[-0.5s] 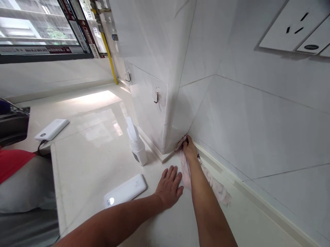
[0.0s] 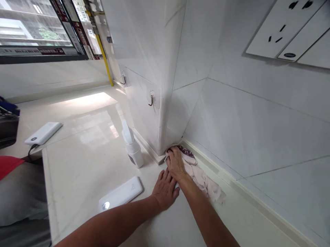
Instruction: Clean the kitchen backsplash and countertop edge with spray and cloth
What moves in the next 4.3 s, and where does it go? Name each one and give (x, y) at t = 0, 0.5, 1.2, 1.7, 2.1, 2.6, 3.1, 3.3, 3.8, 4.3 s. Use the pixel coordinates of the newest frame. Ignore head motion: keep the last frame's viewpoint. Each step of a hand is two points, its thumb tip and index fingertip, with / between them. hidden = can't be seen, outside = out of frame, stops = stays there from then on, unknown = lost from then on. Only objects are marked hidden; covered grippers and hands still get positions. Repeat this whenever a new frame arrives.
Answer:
pink cloth with purple print: (199, 175) (206, 178) (199, 185) (232, 211) (225, 194) (213, 177) (209, 172) (210, 173) (209, 170) (208, 173)
right hand: (169, 158)/(166, 151) (181, 146)/(180, 140) (211, 172)/(205, 161) (262, 215)/(267, 214) (203, 166)/(206, 159) (187, 145)/(186, 141) (184, 143)/(183, 138) (185, 144)/(183, 138) (184, 144)/(184, 138) (182, 147)/(183, 139)

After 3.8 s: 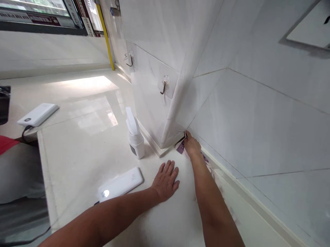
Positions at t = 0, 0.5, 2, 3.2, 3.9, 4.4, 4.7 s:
pink cloth with purple print: (209, 165) (208, 169) outside (226, 186) (227, 194) (215, 181) (178, 151)
left hand: (179, 182)/(178, 169) (178, 182)/(177, 169) (178, 175)/(177, 163) (178, 176)/(177, 165) (178, 176)/(177, 165) (177, 178)/(177, 168) (177, 180)/(176, 171)
right hand: (186, 138)/(186, 132) (184, 141)/(186, 133) (247, 215)/(253, 206) (226, 192)/(239, 191) (237, 205)/(245, 200) (223, 187)/(230, 187) (179, 150)/(185, 143)

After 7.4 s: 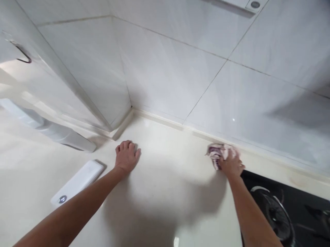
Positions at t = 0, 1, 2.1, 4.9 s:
pink cloth with purple print: (219, 153) (221, 163) (203, 180) (186, 170)
white spray bottle: (53, 130) (53, 130) (53, 130) (66, 135)
left hand: (138, 150)/(135, 147) (139, 149)/(135, 147) (138, 148)/(134, 145) (92, 147)/(73, 140)
right hand: (218, 156)/(227, 150) (215, 169)/(225, 165) (223, 194)/(224, 186) (166, 186)/(178, 163)

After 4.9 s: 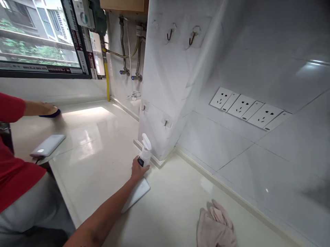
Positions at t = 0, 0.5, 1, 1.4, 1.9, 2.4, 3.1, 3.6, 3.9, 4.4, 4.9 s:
white spray bottle: (145, 153) (164, 160) (257, 200) (301, 189) (313, 186) (322, 182) (323, 184) outside (329, 185) (324, 183) outside
left hand: (147, 166)/(139, 156) (163, 182)/(161, 163) (244, 228)/(244, 201) (285, 211)/(282, 192) (297, 208)/(293, 190) (305, 205)/(302, 186) (314, 205)/(309, 188) (313, 205)/(311, 187) (310, 205)/(309, 186) (310, 205)/(305, 185) (321, 207)/(312, 184)
right hand: (200, 228)/(213, 207) (217, 244)/(225, 238) (259, 199)/(268, 181) (310, 179)/outside (329, 169)/outside outside outside outside outside outside outside

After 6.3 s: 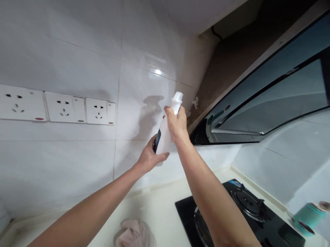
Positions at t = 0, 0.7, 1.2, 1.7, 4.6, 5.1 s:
pink cloth with purple print: (134, 233) (134, 233) (134, 233) (134, 233) outside outside
white spray bottle: (166, 130) (171, 113) (170, 117) (162, 143) outside outside
left hand: (169, 153)/(161, 136) (175, 140)/(165, 123) (174, 144)/(162, 125) (166, 166)/(157, 147) outside outside
right hand: (165, 105)/(170, 107) (172, 87)/(177, 91) (173, 88)/(178, 92) (166, 118)/(172, 121) outside outside

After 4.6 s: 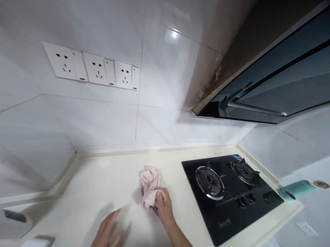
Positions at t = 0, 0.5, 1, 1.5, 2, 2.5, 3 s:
pink cloth with purple print: (151, 187) (162, 213) (171, 196) (161, 210) (172, 199) (173, 185) (169, 184)
left hand: (116, 231)/(118, 213) (153, 211)/(154, 214) (153, 221)/(157, 215) (155, 202)/(155, 198) (175, 199)/(175, 191) (170, 178)/(167, 171) (146, 181)/(143, 177)
right hand: (159, 191)/(155, 196) (175, 193)/(169, 200) (196, 184)/(195, 178) (179, 227)/(178, 221) (190, 193)/(181, 178) (182, 193)/(178, 191) (186, 180)/(187, 171)

